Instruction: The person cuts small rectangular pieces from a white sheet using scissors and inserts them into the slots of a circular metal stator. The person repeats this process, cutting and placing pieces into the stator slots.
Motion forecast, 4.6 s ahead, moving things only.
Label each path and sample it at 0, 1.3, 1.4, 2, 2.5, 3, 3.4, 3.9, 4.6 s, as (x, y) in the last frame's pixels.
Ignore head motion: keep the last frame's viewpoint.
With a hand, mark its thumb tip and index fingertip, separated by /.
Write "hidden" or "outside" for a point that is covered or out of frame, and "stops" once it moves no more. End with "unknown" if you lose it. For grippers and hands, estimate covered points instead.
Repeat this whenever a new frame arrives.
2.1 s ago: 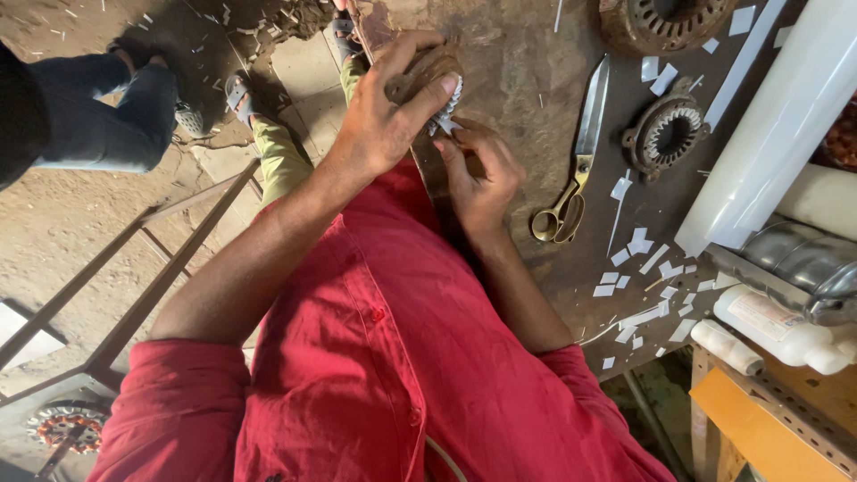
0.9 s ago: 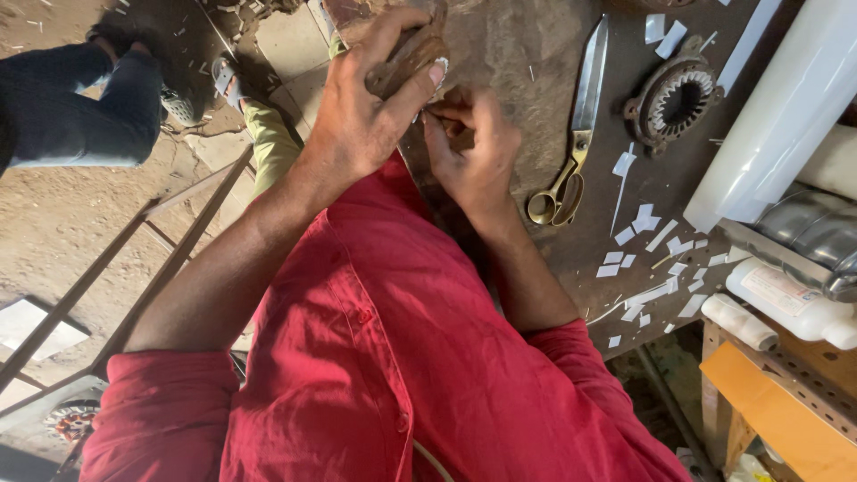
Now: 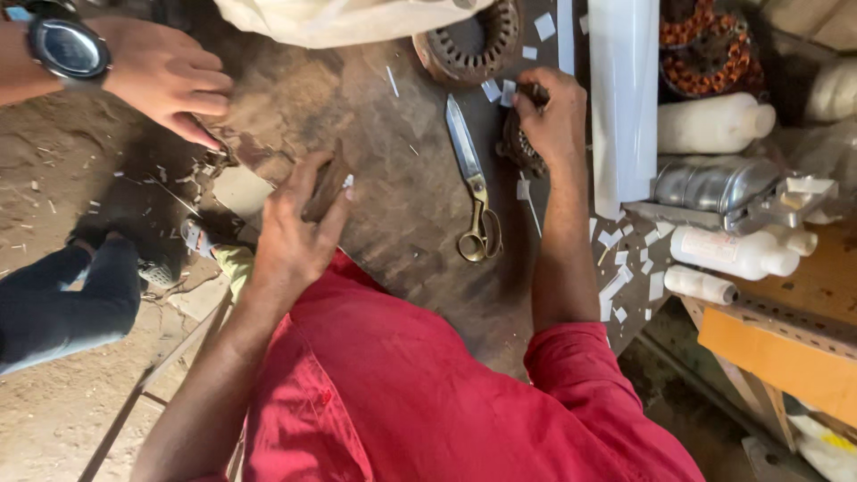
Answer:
small rusty stator with white slot liners: (328, 185) (384, 160) (385, 165) (353, 165) (340, 117) (350, 130) (366, 136) (362, 122) (356, 98)
small creased white paper piece: (509, 92) (511, 105) (511, 105) (486, 138) (462, 171) (454, 188) (460, 181) (435, 183) (371, 219)
left hand: (346, 191)/(331, 151) (413, 177)/(378, 132) (409, 180)/(374, 131) (383, 209)/(366, 142) (369, 193)/(379, 124) (416, 185)/(360, 88) (430, 195)/(381, 107) (410, 201)/(368, 113) (362, 213)/(360, 204)

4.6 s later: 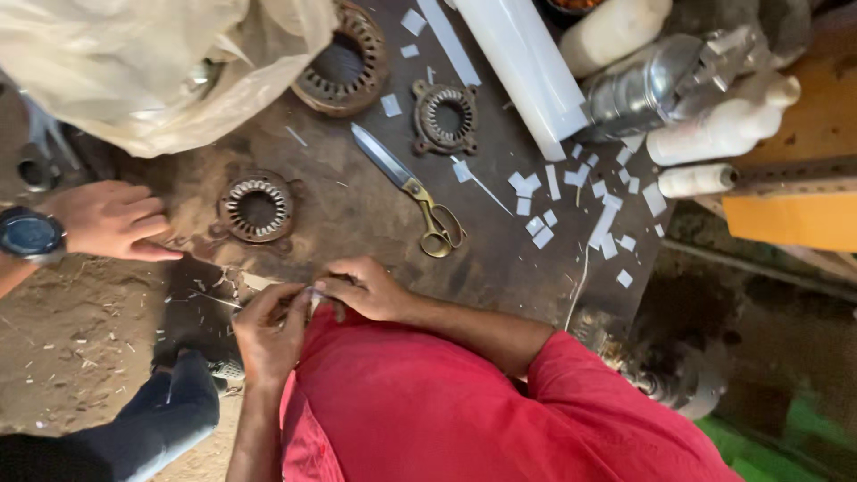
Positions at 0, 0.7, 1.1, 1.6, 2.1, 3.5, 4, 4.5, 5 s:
white paper strip: (604, 221) (604, 221) (604, 221) (604, 221) (604, 221) (363, 262) (353, 262) (383, 200) (356, 227)
small creased white paper piece: (315, 293) (312, 284) (323, 254) (403, 125) (329, 280) (339, 282) (324, 284) (311, 298) (314, 291)
left hand: (305, 293)/(299, 286) (301, 291)/(297, 285) (293, 291)/(287, 279) (307, 288)/(301, 274) (320, 282)/(315, 269) (321, 287)/(318, 270) (317, 291)/(308, 280) (306, 311)/(297, 298) (310, 300)/(299, 281)
right hand: (317, 286)/(314, 293) (318, 293)/(321, 285) (331, 259)/(329, 247) (398, 128)/(404, 119) (472, 219)/(465, 203) (358, 266)/(361, 264) (382, 257)/(368, 218) (373, 203)/(379, 200) (362, 199)/(370, 193)

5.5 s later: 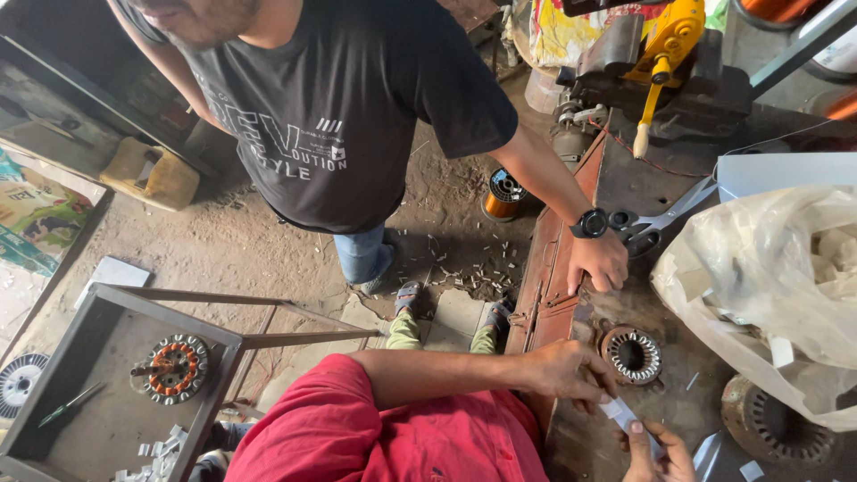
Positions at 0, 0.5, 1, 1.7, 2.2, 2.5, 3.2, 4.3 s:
brass-handled scissors: (651, 461) (651, 461) (651, 461) (601, 463) (641, 450) (641, 446) (614, 450) outside
white paper strip: (632, 427) (633, 421) (680, 376) (768, 411) (773, 427) (775, 429) (739, 423) (739, 423)
small creased white paper piece: (615, 408) (617, 404) (660, 359) (750, 389) (762, 408) (763, 408) (691, 400) (707, 445)
small white paper rectangle: hidden hidden hidden hidden hidden hidden (678, 400) (692, 443)
left hand: (605, 398)/(612, 395) (608, 400)/(623, 388) (639, 356)/(649, 348) (717, 383)/(732, 373) (727, 400)/(738, 391) (729, 402)/(738, 394) (673, 398)/(680, 391) (678, 439)/(700, 430)
right hand: (634, 424)/(639, 427) (646, 432)/(658, 422) outside outside outside/(601, 461) outside/(604, 458) (587, 459)/(585, 473) (699, 457)/(710, 461)

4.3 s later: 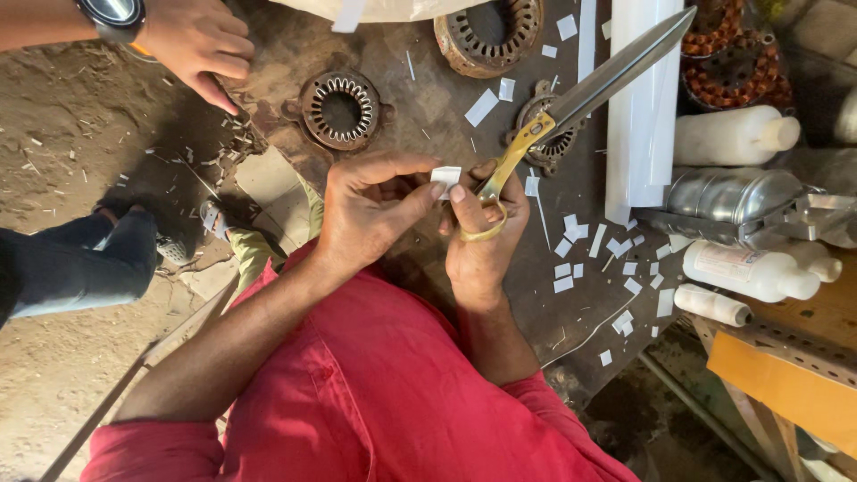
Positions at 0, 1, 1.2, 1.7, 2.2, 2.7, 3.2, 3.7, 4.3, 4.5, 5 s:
brass-handled scissors: (536, 130) (438, 209) (436, 204) (447, 194) (492, 168) (503, 170) stops
small creased white paper piece: (445, 178) (426, 115) (424, 111) (426, 113) (465, 160) stops
small white paper rectangle: (446, 181) (429, 116) (426, 112) (428, 114) (430, 137) (394, 199) (382, 210) (373, 230) (374, 229) (374, 231) (382, 243)
left hand: (435, 190)/(439, 162) (420, 128)/(417, 92) (419, 122)/(415, 89) (419, 124)/(422, 102) (427, 148)/(438, 133) (388, 214)/(400, 184) (363, 215)/(366, 195) (357, 240)/(356, 226) (362, 239)/(358, 227) (366, 243)/(356, 224) (367, 249)/(363, 237)
right hand: (458, 188)/(476, 170) (443, 281)/(425, 247) (423, 268)/(426, 248) (433, 228)/(448, 236) (470, 196)/(479, 176) (414, 191)/(413, 183) (393, 202)/(389, 199) (383, 227)/(388, 224) (380, 229)/(388, 227) (378, 234)/(387, 227) (389, 242)/(396, 234)

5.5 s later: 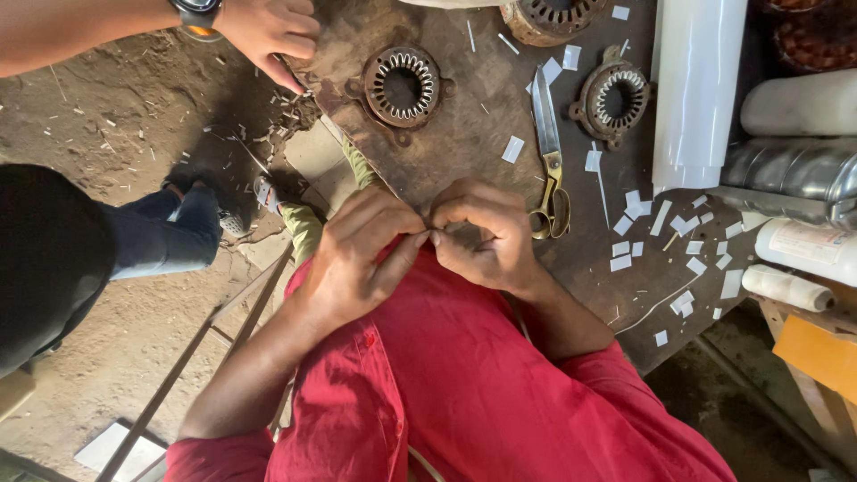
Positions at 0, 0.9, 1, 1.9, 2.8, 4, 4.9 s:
small rusty stator with white slot liners: (402, 87) (376, 86) (379, 96) (406, 135) (401, 110) (385, 101) (394, 119)
small white paper rectangle: (430, 232) (477, 169) (483, 172) (425, 152) (417, 127) hidden hidden
left hand: (420, 236)/(417, 224) (413, 162)/(403, 98) (407, 147)/(411, 86) (411, 112)/(404, 78) (381, 103)/(389, 82) (378, 101)/(383, 82) (398, 148)/(380, 91)
right hand: (431, 232)/(437, 222) (481, 187)/(486, 176) (492, 183)/(500, 176) (429, 154)/(440, 148) (427, 132)/(436, 130) (419, 139)/(423, 128) (438, 162)/(457, 141)

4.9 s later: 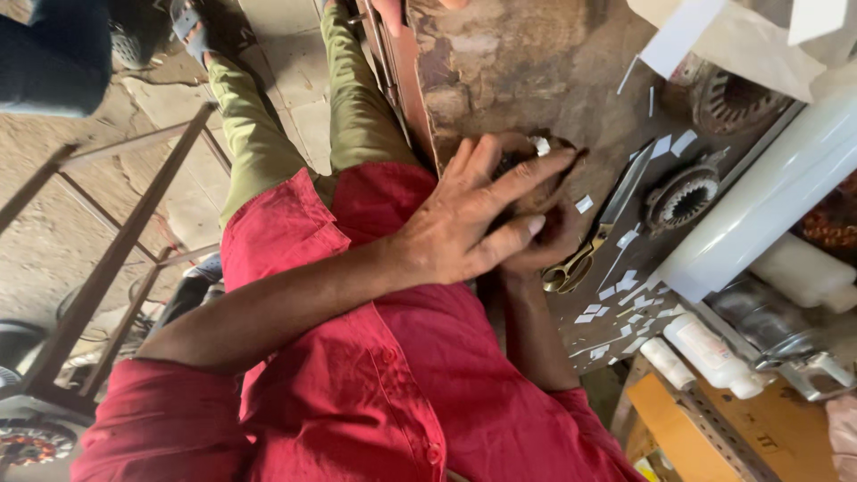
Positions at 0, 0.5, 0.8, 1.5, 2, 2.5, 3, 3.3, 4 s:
small rusty stator with white slot liners: (536, 174) (525, 185) (529, 190) (502, 135) (498, 123) (492, 109) (528, 133) (543, 139) (538, 124)
translucent cream plastic bag: (757, 37) (757, 37) (757, 37) (757, 37) (757, 37) (757, 37) (757, 37) outside outside
left hand: (528, 225)/(553, 142) (531, 189)/(483, 86) (549, 214)/(527, 103) (569, 234)/(591, 131) (559, 253)/(582, 154) (546, 223)/(569, 152) (548, 253)/(599, 241) (560, 253)/(616, 237) unknown
right hand: (512, 195)/(549, 187) (515, 216)/(550, 203) (522, 212)/(558, 191) (569, 203)/(598, 200) (557, 224)/(586, 219) (668, 293)/(683, 289) (710, 292)/(733, 293) (852, 60)/outside outside

